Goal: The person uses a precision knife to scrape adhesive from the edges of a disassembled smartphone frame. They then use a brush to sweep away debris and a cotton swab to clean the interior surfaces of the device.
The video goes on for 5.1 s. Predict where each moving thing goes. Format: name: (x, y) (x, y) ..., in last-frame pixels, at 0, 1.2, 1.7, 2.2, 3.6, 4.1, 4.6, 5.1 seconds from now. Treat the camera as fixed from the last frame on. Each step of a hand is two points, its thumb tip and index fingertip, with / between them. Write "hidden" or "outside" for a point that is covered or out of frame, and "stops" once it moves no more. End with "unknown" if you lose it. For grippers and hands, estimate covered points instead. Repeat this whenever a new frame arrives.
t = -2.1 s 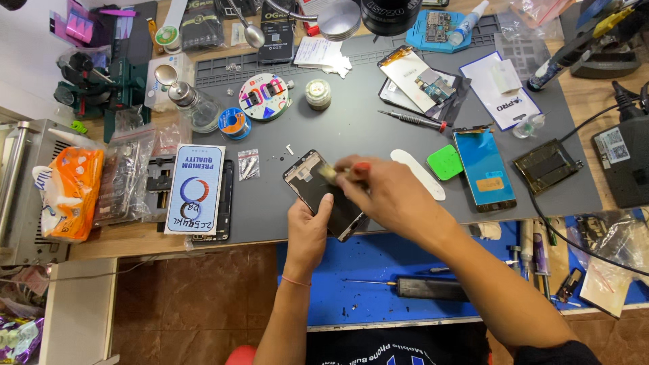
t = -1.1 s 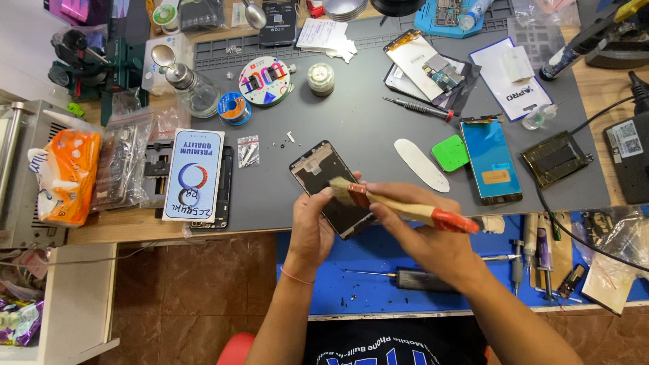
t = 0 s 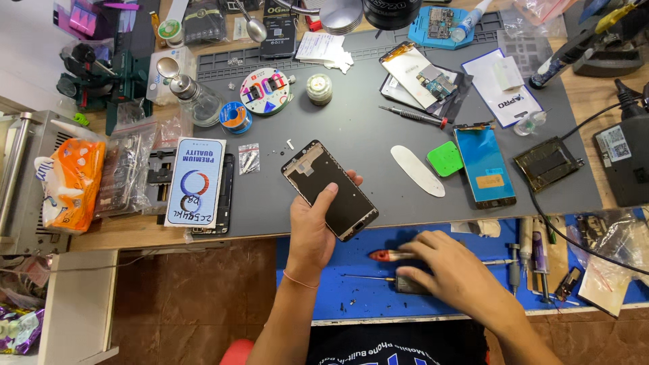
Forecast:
black smartphone frame: (330, 191) (374, 218) (385, 217) (381, 214) (322, 182) (334, 187) (334, 192) (334, 196)
paintbrush with red-tipped wooden handle: (404, 254) (420, 234) stops
metal precision knife: (495, 262) (495, 262) (495, 262) (495, 262) (455, 261) (430, 241) (344, 192) (321, 189)
left hand: (335, 184)/(339, 170) (363, 194)/(359, 192) (388, 233)/(398, 201) (367, 221)/(367, 189) (291, 192)/(285, 162) (311, 201)/(299, 164) (326, 217)/(299, 171) (331, 223)/(302, 175)
right hand: (398, 272)/(399, 253) (402, 196)/(392, 202) (408, 188)/(397, 200) (417, 184)/(401, 197) (468, 276)/(470, 258) (441, 257)/(435, 241) (367, 213)/(351, 195) (351, 210)/(332, 192)

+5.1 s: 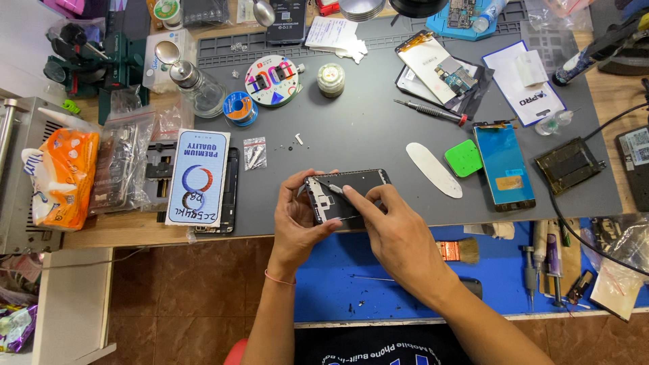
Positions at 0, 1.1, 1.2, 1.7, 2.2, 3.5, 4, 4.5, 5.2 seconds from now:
metal precision knife: (343, 193) (360, 186) (361, 186) (376, 184) (382, 185) (394, 186) (403, 185) (404, 186) (412, 187)
right hand: (367, 212)/(347, 192) (388, 208)/(366, 191) (390, 208)/(368, 191) (402, 206)/(381, 190) (406, 206)/(388, 192) (416, 210)/(397, 193) (423, 209)/(406, 191) (423, 210)/(407, 193) (430, 211)/(414, 193)

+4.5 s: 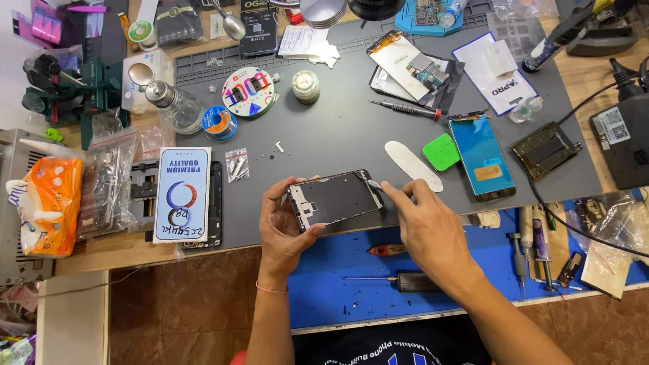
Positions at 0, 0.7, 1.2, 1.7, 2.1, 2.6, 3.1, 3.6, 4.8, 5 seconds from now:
metal precision knife: (377, 186) (385, 185) (427, 233) (449, 241) (446, 234) (403, 267) (338, 190) (302, 166) (356, 186) (373, 185)
left hand: (324, 227)/(291, 183) (327, 228)/(292, 183) (319, 221)/(291, 179) (311, 222)/(284, 182) (308, 218)/(280, 180) (317, 223)/(291, 178) (327, 229)/(293, 179) stops
right hand: (404, 207)/(387, 192) (410, 208)/(394, 191) (444, 245)/(437, 241) (450, 253)/(456, 241) (452, 247)/(445, 232) (411, 276)/(400, 261) (361, 204)/(347, 191) (319, 184)/(297, 154) (368, 194)/(365, 189) (384, 192)/(381, 187)

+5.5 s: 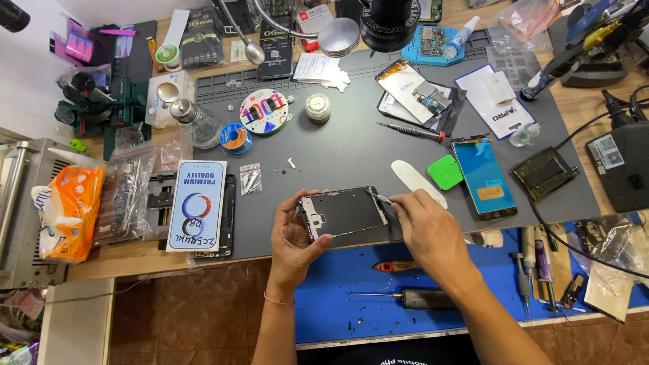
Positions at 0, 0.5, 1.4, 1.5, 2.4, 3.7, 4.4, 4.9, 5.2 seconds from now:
black smartphone frame: (344, 214) (343, 214) (335, 220) (318, 229) (314, 220) stops
metal precision knife: (385, 200) (376, 202) (370, 195) (365, 211) (309, 206) (308, 208) (309, 206) (313, 215) (316, 223)
left hand: (333, 238)/(304, 193) (336, 239)/(307, 193) (299, 238)/(297, 189) (265, 219)/(294, 183) (267, 191)/(312, 165) (268, 190)/(315, 168) stops
right hand: (395, 206)/(393, 203) (386, 210)/(383, 202) (384, 210)/(370, 190) (372, 223)/(361, 209) (313, 209)/(311, 204) (311, 209)/(305, 204) (315, 208)/(309, 204) (318, 218)/(314, 215) (323, 225)/(319, 223)

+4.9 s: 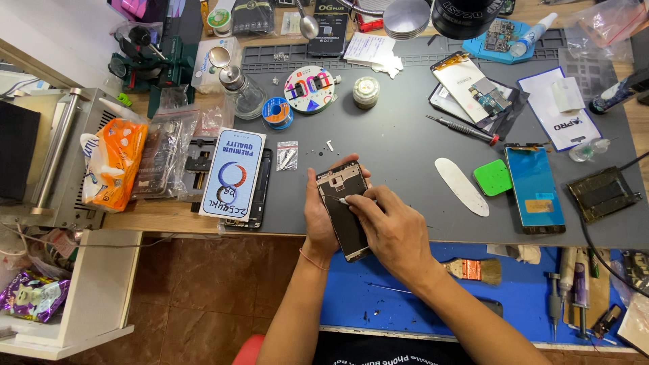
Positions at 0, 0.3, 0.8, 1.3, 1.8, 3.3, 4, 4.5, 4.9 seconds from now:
black smartphone frame: (347, 209) (347, 209) (347, 208) (348, 207) (358, 206) (421, 153) (330, 182) (306, 189) (299, 189)
metal precision knife: (346, 202) (347, 210) (352, 227) (369, 238) (410, 300) (440, 281) (440, 281) hidden hidden
left hand: (306, 171)/(357, 156) (307, 172)/(357, 157) (305, 173)/(353, 157) (307, 171)/(353, 154) (309, 174)/(354, 153) (336, 172)/(323, 134) (317, 174)/(306, 146) (289, 180)/(285, 148) (285, 181)/(287, 148)
right hand: (354, 205)/(350, 201) (359, 214)/(355, 211) (366, 231)/(362, 229) (385, 237)/(380, 236) (417, 302)/(408, 295) (423, 183)/(424, 149) (336, 188)/(339, 156) (258, 60)/(250, 61) (228, 52)/(220, 48)

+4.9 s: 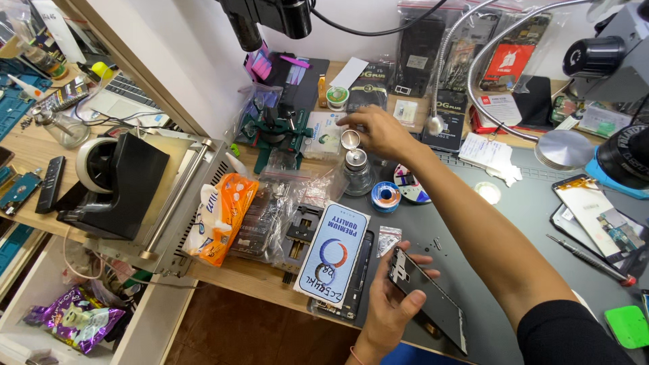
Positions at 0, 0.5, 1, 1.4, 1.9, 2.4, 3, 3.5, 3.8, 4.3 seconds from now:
cotton swab: hidden hidden hidden hidden hidden hidden hidden hidden (355, 117) (360, 130)
right hand: (348, 131)/(339, 125) (356, 146)/(341, 125) (344, 137)/(347, 107) (332, 128)/(339, 131) (350, 139)/(331, 121) (343, 142)/(333, 141) (344, 126)/(336, 126) (362, 120)/(351, 116) (362, 122)/(357, 113) (373, 124)/(381, 133)

